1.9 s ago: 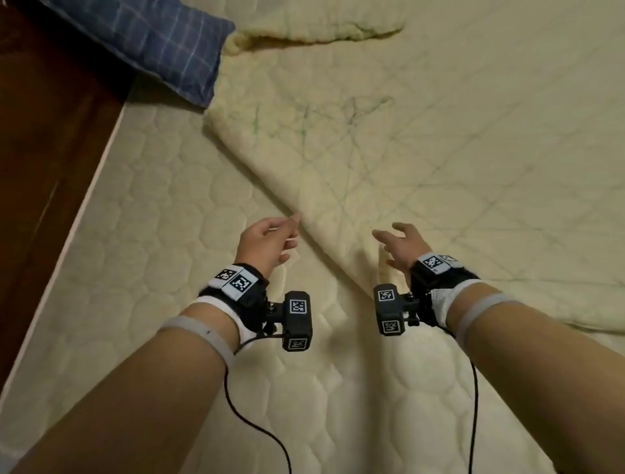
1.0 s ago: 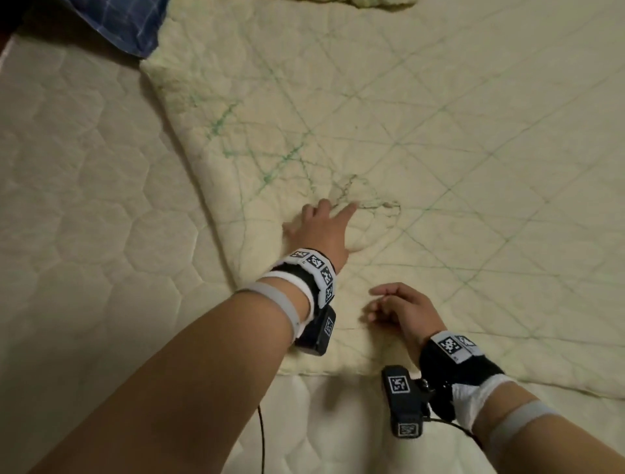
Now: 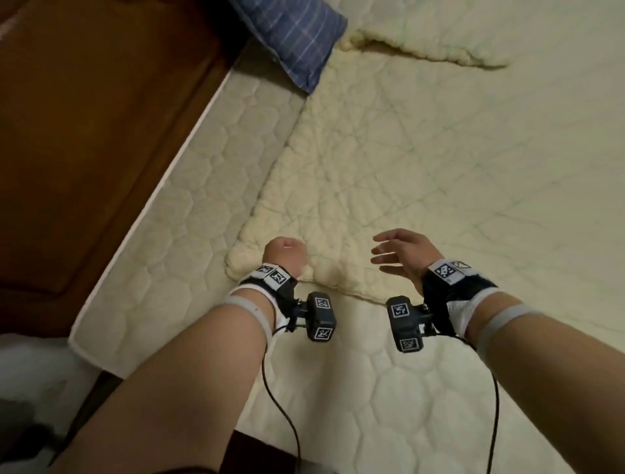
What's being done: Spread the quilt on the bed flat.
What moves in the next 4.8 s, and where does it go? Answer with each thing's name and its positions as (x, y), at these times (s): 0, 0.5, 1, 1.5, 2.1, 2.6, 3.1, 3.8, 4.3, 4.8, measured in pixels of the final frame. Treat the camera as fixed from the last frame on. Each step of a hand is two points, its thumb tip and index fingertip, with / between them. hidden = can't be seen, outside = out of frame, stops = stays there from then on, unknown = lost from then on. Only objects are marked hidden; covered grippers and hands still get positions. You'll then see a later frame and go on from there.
left hand: (302, 246)/(305, 245) outside unknown
right hand: (385, 250)/(375, 243) outside unknown

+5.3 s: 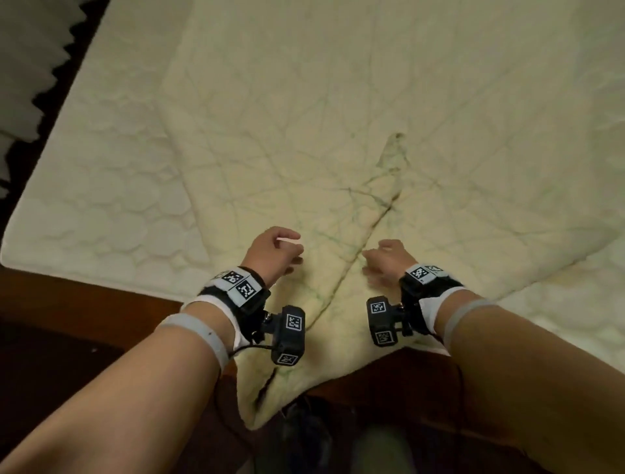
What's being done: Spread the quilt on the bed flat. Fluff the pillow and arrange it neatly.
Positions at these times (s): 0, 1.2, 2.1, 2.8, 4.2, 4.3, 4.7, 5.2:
pale yellow quilt: (371, 127) (371, 127) (312, 156) (339, 123) outside stops
left hand: (299, 247)/(299, 239) outside (296, 237)/(302, 236) (390, 261)/(401, 259) unknown
right hand: (361, 253)/(377, 245) (75, 343)/(73, 346) (363, 233)/(375, 195) (533, 342)/(527, 289) unknown

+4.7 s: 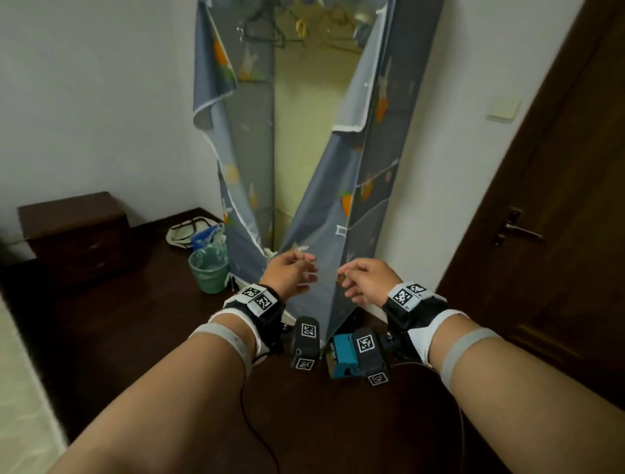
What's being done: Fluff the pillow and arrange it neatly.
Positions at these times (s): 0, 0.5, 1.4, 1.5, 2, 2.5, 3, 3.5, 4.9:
left hand: (307, 263)/(314, 260) (197, 202)/(202, 195) outside outside outside outside outside outside outside
right hand: (350, 272)/(339, 276) (233, 193)/(228, 196) outside outside outside outside outside outside outside

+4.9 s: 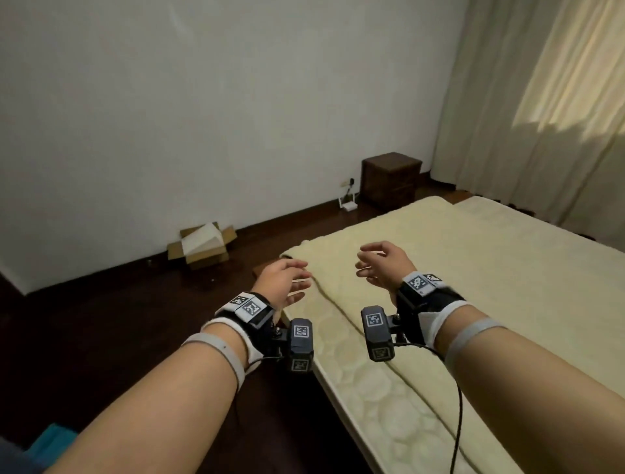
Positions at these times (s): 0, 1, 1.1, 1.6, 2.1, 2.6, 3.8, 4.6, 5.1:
pale yellow quilt: (498, 283) (498, 283) (498, 283) (498, 283) (498, 283) (498, 283) (359, 253) (374, 241) (383, 239)
left hand: (298, 271)/(309, 266) (188, 166)/(193, 166) (188, 161)/(192, 161) (241, 146)/(245, 145) (294, 145)/(298, 146) (328, 177)/(331, 179) (334, 243)/(327, 246) (367, 230)/(357, 232) (369, 223)/(364, 221)
right hand: (360, 255)/(361, 252) (224, 176)/(220, 175) (223, 171)/(219, 170) (261, 161)/(258, 161) (301, 166)/(299, 165) (315, 197)/(314, 195) (307, 254)/(299, 259) (344, 237)/(338, 241) (341, 235)/(332, 240)

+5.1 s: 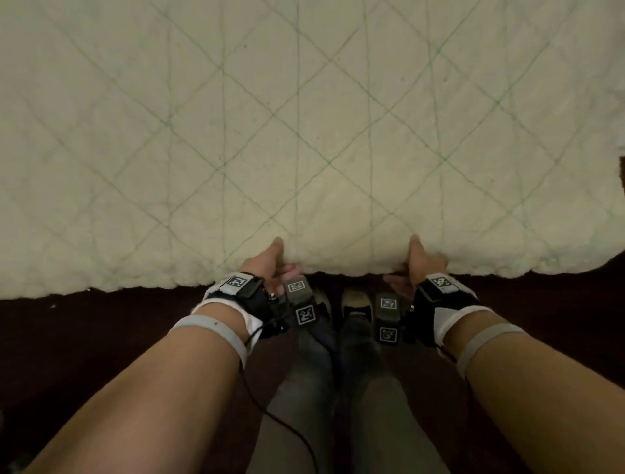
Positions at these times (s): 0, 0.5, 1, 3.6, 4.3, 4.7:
pale yellow quilt: (312, 127) (230, 139) (177, 124) (57, 147) outside outside
left hand: (288, 237)/(290, 263) (199, 205)/(210, 252) (138, 225)/(160, 252) outside unknown
right hand: (410, 231)/(417, 259) (297, 225)/(302, 247) (236, 233)/(251, 264) (47, 262)/(52, 273) unknown

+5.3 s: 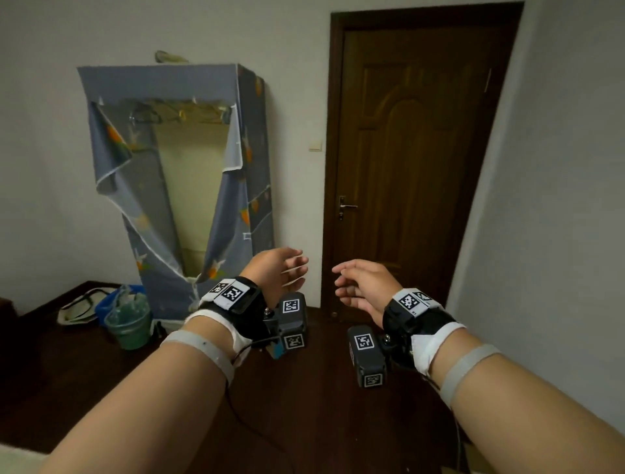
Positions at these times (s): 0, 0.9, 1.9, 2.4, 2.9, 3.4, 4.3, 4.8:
left hand: (299, 252)/(303, 254) (253, 197)/(254, 197) (30, 210)/(34, 209) outside outside outside outside outside
right hand: (345, 273)/(333, 272) (275, 199)/(270, 199) (64, 210)/(59, 210) outside outside outside outside outside

